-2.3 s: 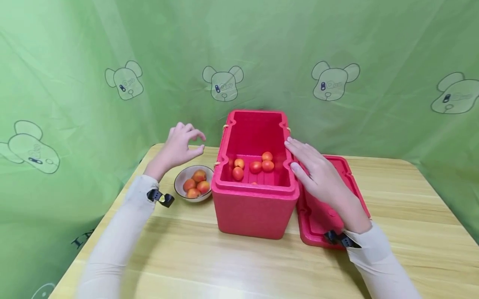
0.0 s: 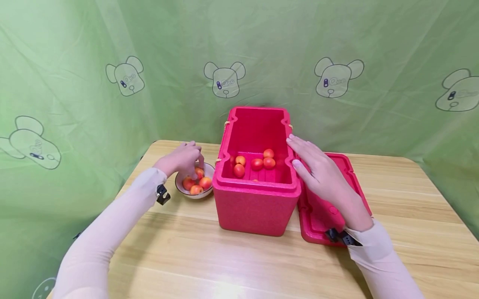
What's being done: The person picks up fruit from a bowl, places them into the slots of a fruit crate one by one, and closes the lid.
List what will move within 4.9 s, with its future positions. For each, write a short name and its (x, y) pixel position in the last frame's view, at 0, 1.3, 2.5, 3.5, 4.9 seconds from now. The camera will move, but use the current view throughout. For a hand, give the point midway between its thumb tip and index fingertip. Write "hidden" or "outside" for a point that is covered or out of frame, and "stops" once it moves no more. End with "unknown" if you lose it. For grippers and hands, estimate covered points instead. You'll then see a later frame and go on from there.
small red-yellow fruit: (199, 173) (211, 125) (271, 107) (271, 115) (265, 152)
left hand: (211, 173) (224, 127) (283, 110) (281, 117) (285, 104)

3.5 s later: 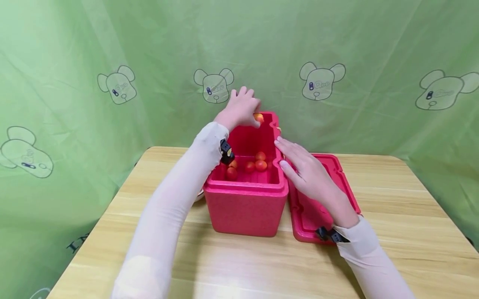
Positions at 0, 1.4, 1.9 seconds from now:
small red-yellow fruit: (258, 118) (254, 154) (254, 154)
left hand: (269, 119) (272, 107) (269, 82)

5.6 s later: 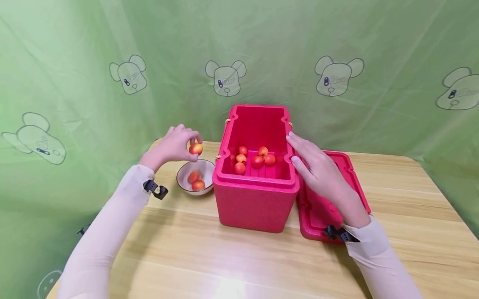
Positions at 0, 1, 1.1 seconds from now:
small red-yellow fruit: (195, 149) (241, 94) hidden
left hand: (211, 152) (254, 98) unknown

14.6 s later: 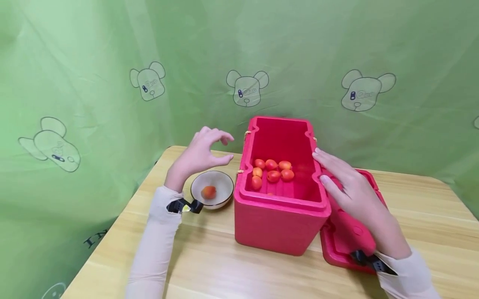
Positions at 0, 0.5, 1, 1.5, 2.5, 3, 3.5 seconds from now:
small red-orange fruit: (209, 192) (209, 192) (209, 192) (211, 192) (212, 179) (222, 148) hidden
left hand: (244, 150) (234, 170) (228, 184) (226, 190) (224, 180) (235, 151) unknown

